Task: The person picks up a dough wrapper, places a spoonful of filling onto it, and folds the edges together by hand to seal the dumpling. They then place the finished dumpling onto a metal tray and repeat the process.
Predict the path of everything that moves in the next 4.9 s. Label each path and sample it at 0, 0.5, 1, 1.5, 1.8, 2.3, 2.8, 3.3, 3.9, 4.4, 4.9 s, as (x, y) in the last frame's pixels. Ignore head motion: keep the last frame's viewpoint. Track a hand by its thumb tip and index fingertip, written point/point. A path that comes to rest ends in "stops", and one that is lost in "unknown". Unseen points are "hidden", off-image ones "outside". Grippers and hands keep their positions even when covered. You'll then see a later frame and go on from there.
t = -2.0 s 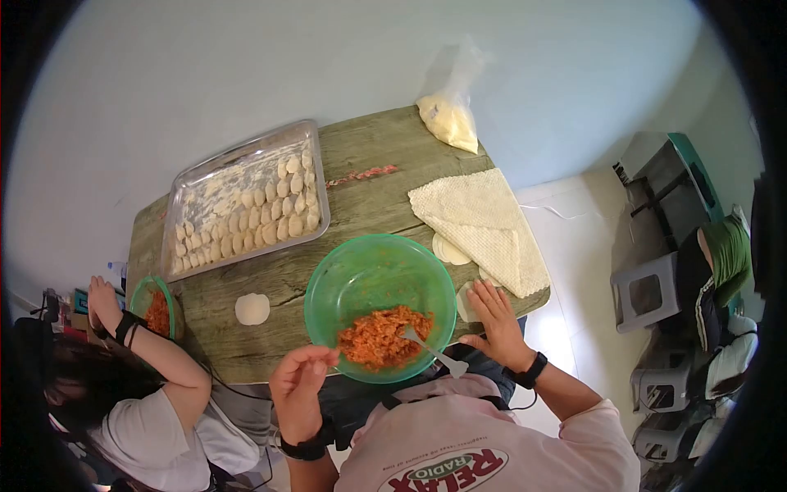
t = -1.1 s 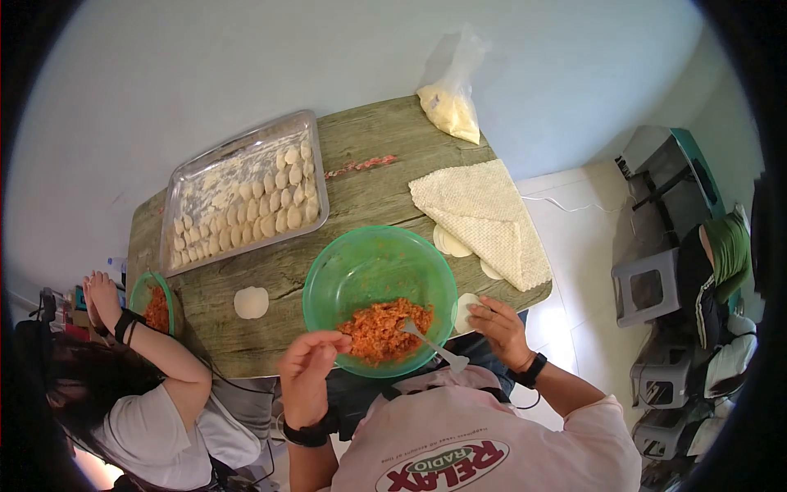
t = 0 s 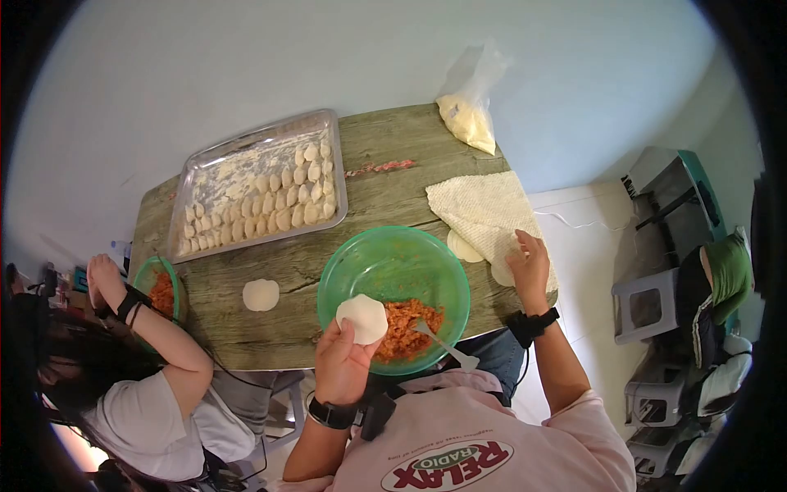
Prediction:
round white dumpling wrapper: (362, 319) (353, 316) (331, 315) (336, 330) (339, 333) (340, 335) (339, 334) (379, 326) (394, 326) (396, 320) (403, 323)
metal spoon: (445, 344) (445, 344) (445, 344) (435, 331) (453, 313) (430, 334) (437, 332) (454, 298) (429, 335) (440, 333) (448, 326)
cream woven cloth: (492, 221) (494, 225) (489, 239) stops
left hand: (348, 322)/(358, 302) (334, 320)/(344, 303) (303, 316)/(316, 300) (319, 322)/(325, 308) (324, 327)/(327, 312) (324, 329)/(327, 314) (319, 326)/(332, 310) (350, 312)/(378, 301) (362, 309)/(395, 300) (364, 311)/(395, 300) (373, 313)/(399, 300)
right hand: (510, 259)/(519, 234) (512, 256)/(513, 244) (489, 325)/(484, 300) (445, 360)/(437, 342) (452, 327)/(453, 311) (440, 343)/(436, 334) (443, 327)/(446, 333) (485, 282)/(471, 294) (455, 355)/(441, 344) (466, 349)/(458, 338) (473, 334)/(467, 326)

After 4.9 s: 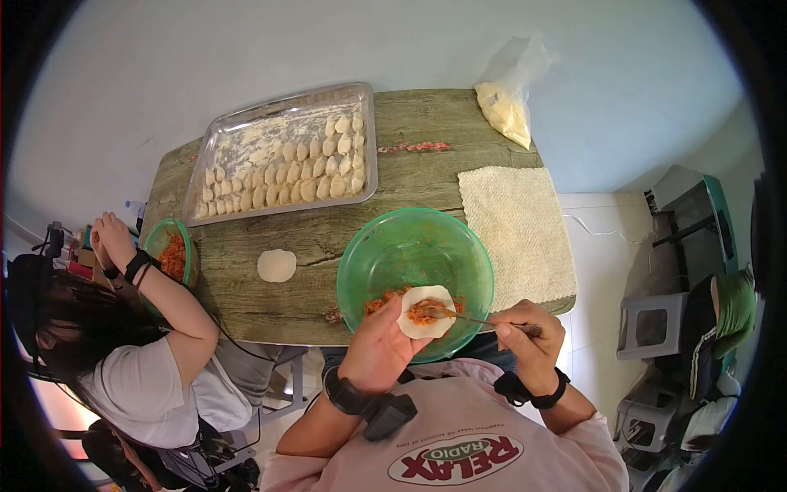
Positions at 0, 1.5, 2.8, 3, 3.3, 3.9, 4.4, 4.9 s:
round white dumpling wrapper: (427, 311) (418, 310) (374, 309) (377, 310) (383, 313) hidden hidden hidden
metal spoon: (475, 320) (484, 315) (461, 332) (465, 328) (473, 314) (470, 320) (475, 327) (475, 326)
left hand: (398, 297)/(425, 286) (383, 290)/(420, 284) (341, 302)/(368, 290) unknown
right hand: (498, 331)/(493, 322) (511, 315)/(505, 315) (477, 327)/(476, 333) (480, 315)/(477, 325) (501, 300)/(492, 310) (505, 335)/(493, 325) (512, 335)/(497, 327) (498, 335)/(489, 328)

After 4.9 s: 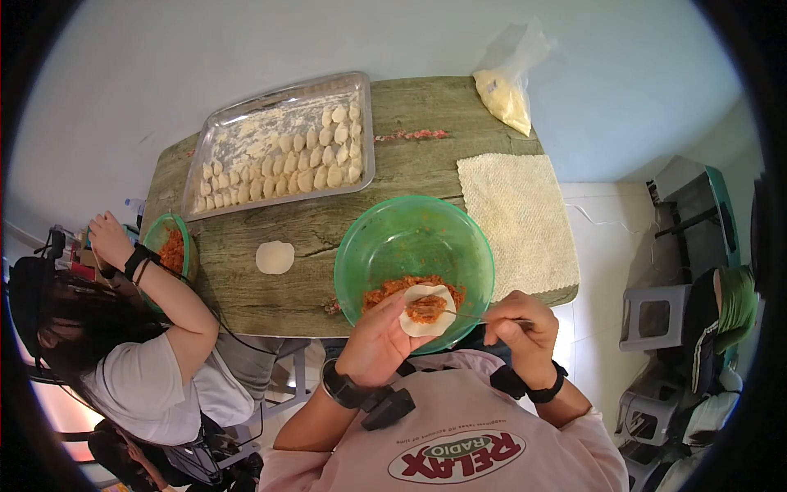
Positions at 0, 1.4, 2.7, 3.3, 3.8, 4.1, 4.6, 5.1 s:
round white dumpling wrapper: hidden (397, 275) (419, 288) (431, 307) stops
metal spoon: (473, 316) (451, 342) (458, 351) stops
right hand: (497, 325)/(488, 318) (481, 348)/(456, 338) (461, 306)/(465, 275) (456, 315)/(454, 295) (457, 314)/(455, 301) (458, 312)/(460, 305) stops

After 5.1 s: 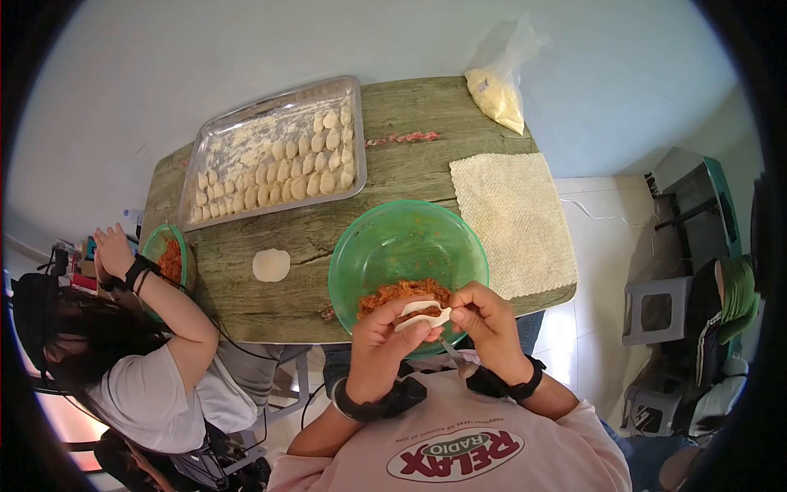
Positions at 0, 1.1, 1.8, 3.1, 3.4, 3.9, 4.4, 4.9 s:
round white dumpling wrapper: (423, 315) (426, 334) (421, 339) (436, 333) (437, 335) stops
left hand: (425, 323)/(428, 301) (442, 344)/(436, 323) (437, 347)/(422, 313) (414, 343)/(412, 326) (415, 343)/(412, 332) (414, 344)/(409, 336) (421, 342)/(418, 331) (421, 342)/(415, 333)
right hand: (452, 313)/(452, 310) (445, 330)/(449, 321) (440, 336)/(444, 329) (440, 346)/(434, 319) (439, 351)/(434, 324) stops

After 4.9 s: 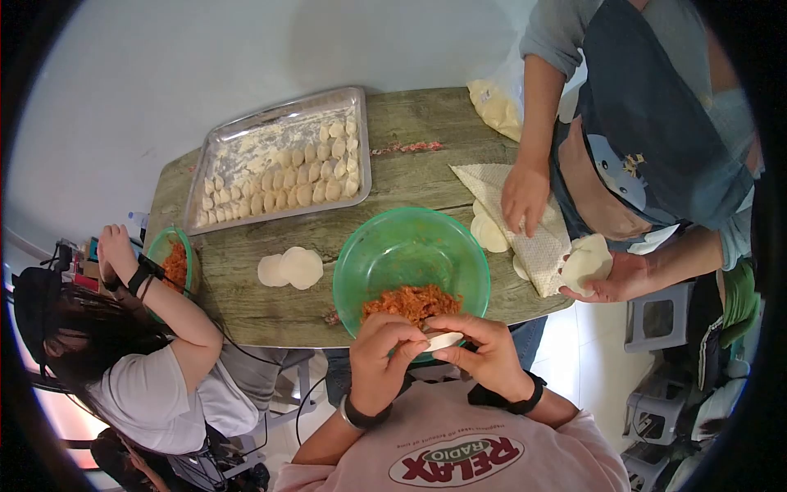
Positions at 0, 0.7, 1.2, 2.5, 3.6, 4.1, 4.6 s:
round white dumpling wrapper: (441, 341) (441, 342) (438, 343) (436, 322) (420, 325) (411, 310) (421, 314)
left hand: (425, 343)/(419, 335) (427, 340)/(421, 335) (425, 339)/(422, 334) (422, 340)/(412, 291) (399, 312)/(424, 299) (374, 288)/(424, 275) (386, 293)/(425, 289)
right hand: (438, 356)/(433, 323) (432, 357)/(430, 318) (430, 357)/(427, 313) (450, 331)/(442, 308) (437, 321)/(430, 307) (446, 299)/(427, 276) (446, 286)/(415, 282)

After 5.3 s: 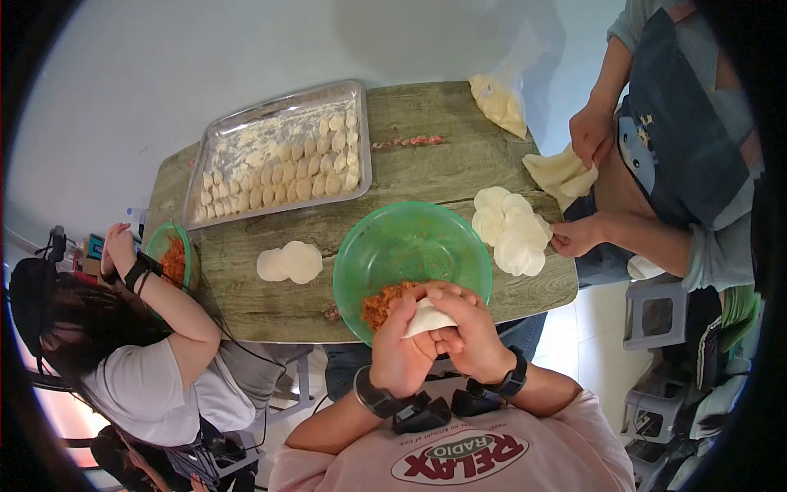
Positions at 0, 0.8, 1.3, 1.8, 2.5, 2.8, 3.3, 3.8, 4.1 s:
round white dumpling wrapper: (429, 320) (432, 327) (434, 331) (432, 332) (414, 312) (423, 308) (464, 284) (446, 311) (442, 312)
left hand: (404, 296)/(444, 289) (406, 302)/(449, 298) (414, 301)/(454, 299) (411, 301)/(449, 307) (442, 320)/(436, 283) (436, 320)/(430, 274) (423, 304)/(423, 286) (426, 306)/(421, 298) (423, 312)/(419, 300)
right hand: (438, 293)/(417, 297) (435, 297)/(419, 303) (433, 300)/(417, 304) (429, 304)/(416, 304) (444, 315)/(414, 295) (439, 313)/(419, 296) (472, 293)/(465, 270) (446, 325)/(443, 297) (443, 328)/(438, 299)

